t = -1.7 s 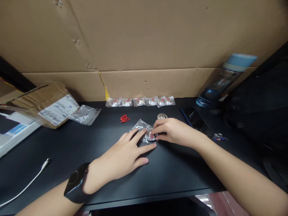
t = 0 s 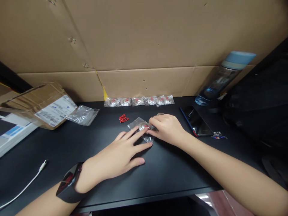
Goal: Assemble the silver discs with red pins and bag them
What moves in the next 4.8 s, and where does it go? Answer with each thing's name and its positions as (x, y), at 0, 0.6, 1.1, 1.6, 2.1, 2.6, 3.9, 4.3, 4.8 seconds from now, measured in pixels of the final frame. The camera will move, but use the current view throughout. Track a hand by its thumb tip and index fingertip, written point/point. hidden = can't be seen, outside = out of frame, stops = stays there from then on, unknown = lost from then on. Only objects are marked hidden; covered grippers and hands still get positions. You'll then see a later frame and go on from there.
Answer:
clear plastic bag: (141, 129) (141, 130) (144, 131) (142, 126) (142, 127) (142, 129) (143, 100) stops
left hand: (143, 159)/(152, 145) (140, 157)/(149, 147) (137, 135)/(137, 133) (134, 131)/(134, 132) (135, 128)/(133, 134) (139, 131)/(143, 124) (141, 99)/(138, 96) (125, 109)/(125, 108) (127, 119)/(127, 120)
right hand: (148, 130)/(152, 126) (146, 129)/(146, 125) (153, 129)/(150, 129) (150, 128)/(149, 128) (148, 124)/(151, 128) (150, 128)/(143, 125) (170, 108)/(166, 103) (161, 118)/(158, 113) (163, 120)/(158, 118)

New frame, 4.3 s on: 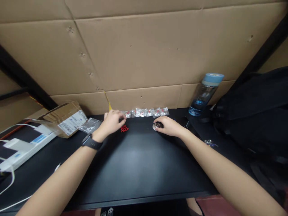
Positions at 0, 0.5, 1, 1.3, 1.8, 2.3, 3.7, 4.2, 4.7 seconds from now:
silver disc: (157, 127) (157, 127) (154, 121) (144, 127) (138, 132) (137, 133) (137, 135) (137, 135) (143, 136)
red pin: hidden hidden (133, 129) (134, 131) (135, 133) (134, 134) (138, 134) (139, 135) hidden
left hand: (125, 120)/(125, 119) (126, 129)/(127, 130) (131, 129)/(132, 131) (135, 133)/(135, 132) (135, 132)/(136, 133) (135, 133)/(136, 134) (133, 133)/(134, 134) (133, 133)/(134, 134) (135, 139)/(141, 138)
right hand: (156, 128)/(154, 123) (157, 129)/(153, 127) (154, 126)/(150, 119) (146, 133)/(142, 125) (139, 140)/(139, 127) (138, 141)/(139, 130) (138, 137)/(140, 135) (138, 137)/(139, 136) (146, 135)/(146, 137)

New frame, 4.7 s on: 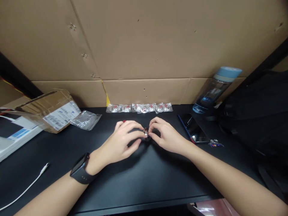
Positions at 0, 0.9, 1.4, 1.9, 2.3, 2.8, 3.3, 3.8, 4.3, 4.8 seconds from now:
silver disc: hidden hidden (160, 124) (160, 124) (161, 124) (151, 124) (146, 130) (144, 132) (142, 131) (147, 136)
red pin: hidden hidden hidden hidden (127, 128) (138, 127) (139, 129) (137, 132) (143, 131) (148, 134)
left hand: (138, 138)/(145, 137) (144, 151)/(153, 138) (135, 137)/(139, 132) (124, 125)/(124, 126) (126, 127)/(125, 129) (138, 128)/(137, 127) (139, 129)/(141, 130) (138, 131)/(141, 130) (137, 130)/(140, 131) (143, 148)/(150, 142)
right hand: (151, 134)/(150, 135) (152, 132)/(151, 134) (162, 128)/(157, 121) (163, 127)/(158, 123) (164, 127)/(160, 121) (153, 131)/(151, 124) (146, 139)/(147, 127) (143, 141)/(147, 130) (145, 133)/(145, 135) (151, 134)/(151, 136)

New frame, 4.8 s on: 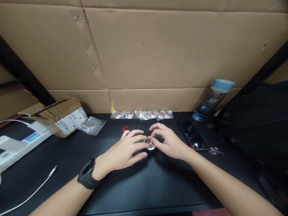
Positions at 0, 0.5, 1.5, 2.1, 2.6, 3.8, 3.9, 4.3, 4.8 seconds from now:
silver disc: (151, 145) (149, 144) (147, 143) (147, 129) (144, 126) (145, 138) stops
red pin: hidden hidden (149, 140) (151, 125) (149, 123) (151, 137) stops
silver disc: (150, 142) (151, 144) (140, 138) (142, 130) (141, 126) (145, 138) stops
red pin: (150, 140) (151, 140) (140, 134) (138, 127) (135, 123) (142, 135) (141, 138) (142, 138) (143, 137)
clear plastic bag: (92, 125) (92, 125) (92, 125) (92, 125) (92, 125) (92, 125) (92, 125) (97, 125) (98, 125)
left hand: (145, 153)/(152, 148) (146, 154)/(155, 145) (138, 149)/(143, 136) (139, 143)/(143, 127) (139, 137)/(141, 120) (137, 147)/(147, 135) (136, 145)/(145, 133) (100, 122)/(97, 122) (99, 126)/(96, 128)
right hand: (153, 140)/(153, 143) (153, 139)/(154, 142) (158, 147)/(145, 145) (157, 137)/(146, 128) (153, 139)/(144, 124) (146, 144)/(144, 132) (146, 143)/(143, 132) (147, 142)/(145, 132) (147, 141)/(146, 132)

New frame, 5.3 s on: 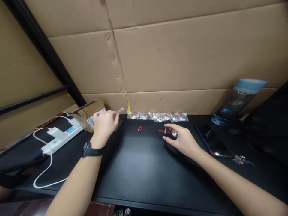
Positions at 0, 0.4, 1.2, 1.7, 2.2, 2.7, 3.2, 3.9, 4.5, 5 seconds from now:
silver disc: (165, 131) (175, 122) (175, 144) (171, 142) (166, 141) (164, 136) (161, 131) (162, 133) stops
red pin: (169, 131) (181, 122) (176, 141) hidden hidden hidden hidden hidden hidden hidden
silver disc: (164, 131) (174, 122) (175, 145) (170, 142) (166, 141) (164, 137) (161, 131) (162, 133) stops
red pin: (161, 131) (171, 121) hidden hidden hidden hidden hidden hidden hidden hidden
clear plastic bag: (115, 115) (163, 137) (162, 134) (161, 135) (160, 135) (160, 136) (161, 136) (162, 138) (162, 138) (161, 134)
left hand: (119, 115)/(119, 117) (162, 151)/(165, 145) (161, 155)/(167, 146) (161, 156)/(168, 148) (160, 156)/(168, 148) (160, 156)/(169, 148) (158, 152)/(164, 150) (157, 141)/(157, 140) (155, 140)/(155, 140) (154, 139)/(155, 140)
right hand: (165, 136)/(165, 127) (175, 127)/(173, 117) (176, 147)/(176, 145) (170, 147)/(170, 142) (171, 144)/(171, 142) (167, 138)/(169, 135) (163, 135)/(165, 133) (172, 140)/(167, 138) (168, 140)/(167, 141) (169, 139)/(169, 141)

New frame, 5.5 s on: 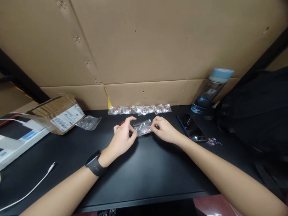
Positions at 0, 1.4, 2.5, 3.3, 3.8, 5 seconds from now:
clear plastic bag: (143, 128) (143, 130) (129, 110) stops
silver disc: hidden hidden (161, 125) (161, 125) (161, 125) (148, 123)
red pin: (122, 123) (122, 123) (122, 123) (123, 125) (123, 123) (137, 126)
left hand: (135, 132)/(137, 121) (139, 132)/(141, 129) (126, 109)/(123, 105) (125, 126)/(123, 125) (124, 124)/(123, 123) (138, 128)/(137, 128)
right hand: (151, 127)/(153, 131) (148, 129)/(144, 128) (162, 122)/(159, 121) (162, 128)/(159, 125) (163, 128)/(160, 124) (152, 130)/(149, 123)

